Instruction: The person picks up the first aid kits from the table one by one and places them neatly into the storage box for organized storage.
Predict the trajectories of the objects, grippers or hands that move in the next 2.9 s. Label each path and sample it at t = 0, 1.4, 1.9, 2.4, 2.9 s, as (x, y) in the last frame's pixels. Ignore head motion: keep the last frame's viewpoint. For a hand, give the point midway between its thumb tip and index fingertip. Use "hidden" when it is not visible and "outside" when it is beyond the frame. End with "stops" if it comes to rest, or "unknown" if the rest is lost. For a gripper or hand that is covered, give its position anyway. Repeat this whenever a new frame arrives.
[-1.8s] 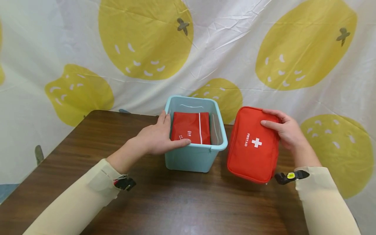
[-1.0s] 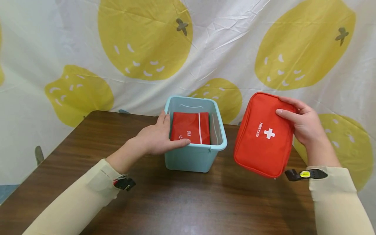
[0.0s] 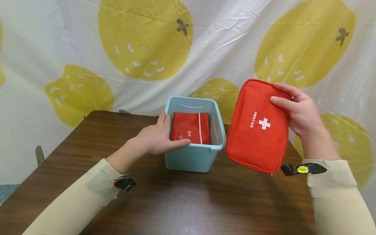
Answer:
red zippered first aid kit with white cross: (260, 126) (220, 99) (206, 96) (197, 99) hidden
right hand: (269, 92) (233, 71) (220, 69) (208, 72) unknown

